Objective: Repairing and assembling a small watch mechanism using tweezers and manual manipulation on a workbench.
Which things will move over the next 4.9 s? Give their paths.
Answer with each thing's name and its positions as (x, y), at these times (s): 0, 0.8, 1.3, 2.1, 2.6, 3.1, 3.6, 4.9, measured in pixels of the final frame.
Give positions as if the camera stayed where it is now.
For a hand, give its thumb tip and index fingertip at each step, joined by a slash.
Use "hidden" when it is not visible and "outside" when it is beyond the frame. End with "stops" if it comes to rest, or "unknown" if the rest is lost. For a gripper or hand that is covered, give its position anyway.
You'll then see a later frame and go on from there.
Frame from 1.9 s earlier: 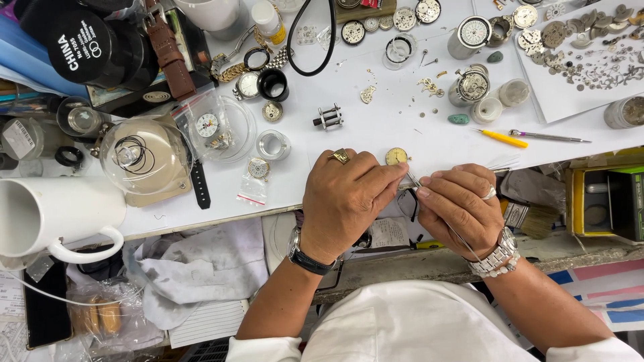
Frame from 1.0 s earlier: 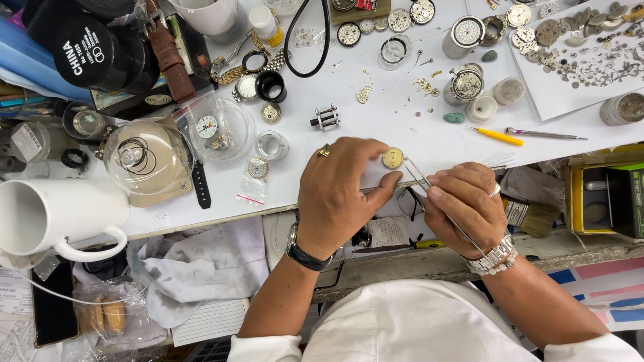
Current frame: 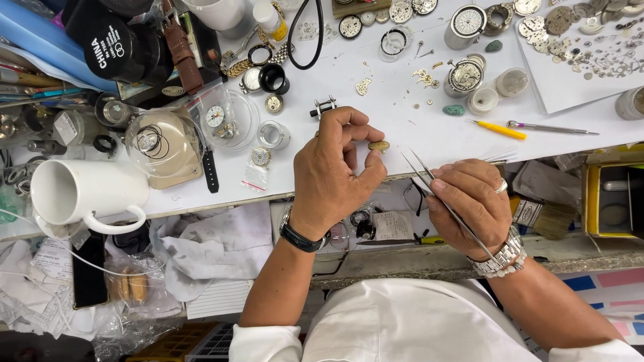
metal tweezers: (451, 209) (430, 208) (427, 206) (428, 207) (429, 208) (428, 208) (466, 181) (432, 202)
left hand: (374, 157)/(362, 124) (385, 165)/(370, 114) (385, 163)/(367, 113) (386, 162)/(372, 117) (387, 160)/(391, 161) (386, 159)/(389, 160) (397, 160)/(373, 129) (382, 153)/(368, 110)
right hand: (429, 197)/(431, 185) (412, 191)/(406, 183) (410, 191)/(404, 184) (410, 190)/(404, 184) (411, 189)/(404, 183) (412, 189)/(403, 183) (447, 164)/(455, 156) (419, 184)/(413, 186)

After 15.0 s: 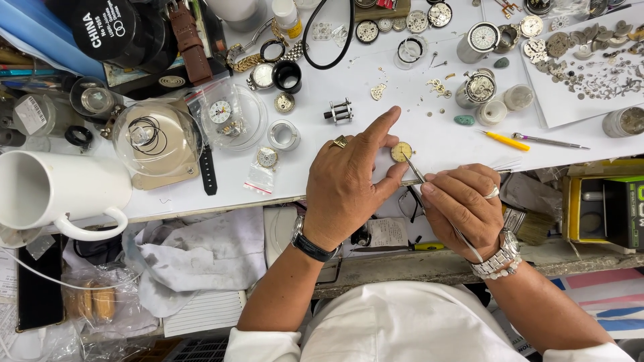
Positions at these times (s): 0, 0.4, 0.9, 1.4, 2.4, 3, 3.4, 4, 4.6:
small watch movement with gold dial: (401, 152) (401, 152) (401, 152) (401, 152) (393, 160) (393, 162) stops
metal tweezers: (442, 207) (441, 207) (441, 207) (440, 207) (441, 173) stops
left hand: (400, 157)/(395, 113) (400, 158)/(394, 113) (399, 158)/(394, 113) (400, 159)/(395, 113) (394, 175)/(359, 102) (396, 177)/(354, 94) (389, 180)/(347, 91) (385, 178)/(347, 91) (393, 183)/(351, 94)
right hand: (430, 192)/(425, 189) (427, 192)/(424, 190) (429, 193)/(423, 190) (428, 193)/(425, 190) (415, 157)/(416, 155) (412, 156)/(415, 158) stops

